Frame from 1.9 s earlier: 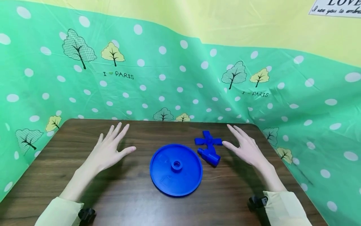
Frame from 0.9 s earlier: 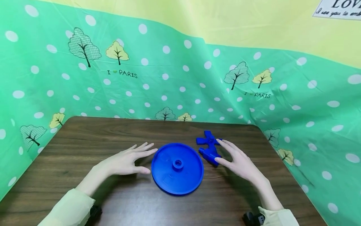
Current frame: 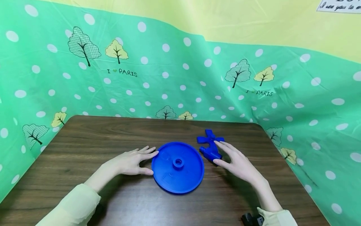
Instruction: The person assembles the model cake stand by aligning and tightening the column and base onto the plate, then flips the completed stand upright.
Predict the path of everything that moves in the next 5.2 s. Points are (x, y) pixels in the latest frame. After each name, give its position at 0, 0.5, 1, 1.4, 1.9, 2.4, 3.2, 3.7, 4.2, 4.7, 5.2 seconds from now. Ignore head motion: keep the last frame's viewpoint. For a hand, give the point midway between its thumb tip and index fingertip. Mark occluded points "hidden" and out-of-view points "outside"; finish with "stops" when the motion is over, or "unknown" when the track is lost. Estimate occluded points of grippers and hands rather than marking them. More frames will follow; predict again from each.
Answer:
blue round plate: (178, 168) (178, 168) (178, 168) (178, 168) (179, 171) (180, 174) (182, 179) (181, 178) (179, 181) stops
left hand: (161, 163) (162, 163) (162, 162) (162, 162) (163, 166) (164, 171) (164, 172) (165, 174) (163, 177) stops

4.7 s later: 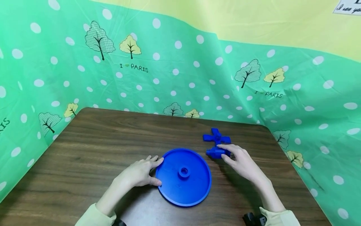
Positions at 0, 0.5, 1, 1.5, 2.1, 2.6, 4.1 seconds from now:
blue cylindrical column: (217, 153) (217, 152) (221, 148) (223, 146) (216, 146) (198, 153) (186, 167)
right hand: (226, 151) (226, 149) (228, 146) (233, 144) (228, 143) (203, 148) (189, 161)

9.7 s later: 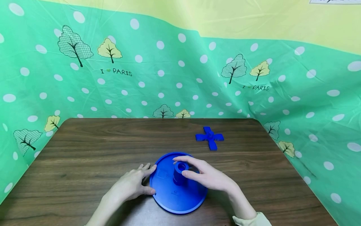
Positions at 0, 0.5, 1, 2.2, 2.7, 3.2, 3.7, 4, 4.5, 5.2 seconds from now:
right hand: (183, 166) (183, 165) (183, 168) (183, 164) (194, 152) (214, 139) (218, 137) (218, 140) (218, 140) (220, 135)

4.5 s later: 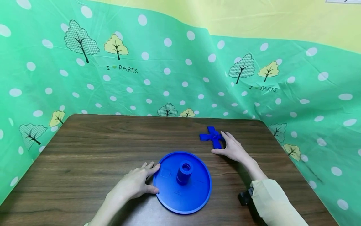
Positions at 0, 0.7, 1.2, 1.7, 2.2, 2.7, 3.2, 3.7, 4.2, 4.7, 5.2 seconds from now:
blue cross-shaped base: (214, 137) (215, 136) (219, 132) (221, 136) (209, 146) (197, 159) (190, 164) stops
right hand: (222, 141) (225, 136) (228, 126) (230, 127) (216, 138) (197, 154) (188, 168) (181, 174) (190, 159) (194, 162) (200, 165)

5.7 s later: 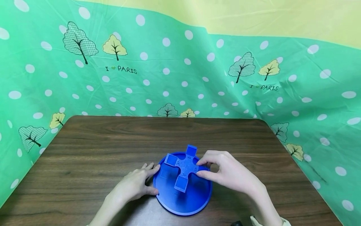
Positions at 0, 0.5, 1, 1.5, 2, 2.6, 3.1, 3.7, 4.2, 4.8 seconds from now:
right hand: (201, 173) (201, 158) (199, 160) (204, 166) (200, 159) (198, 163) (205, 169) (198, 161) (205, 169) (199, 166)

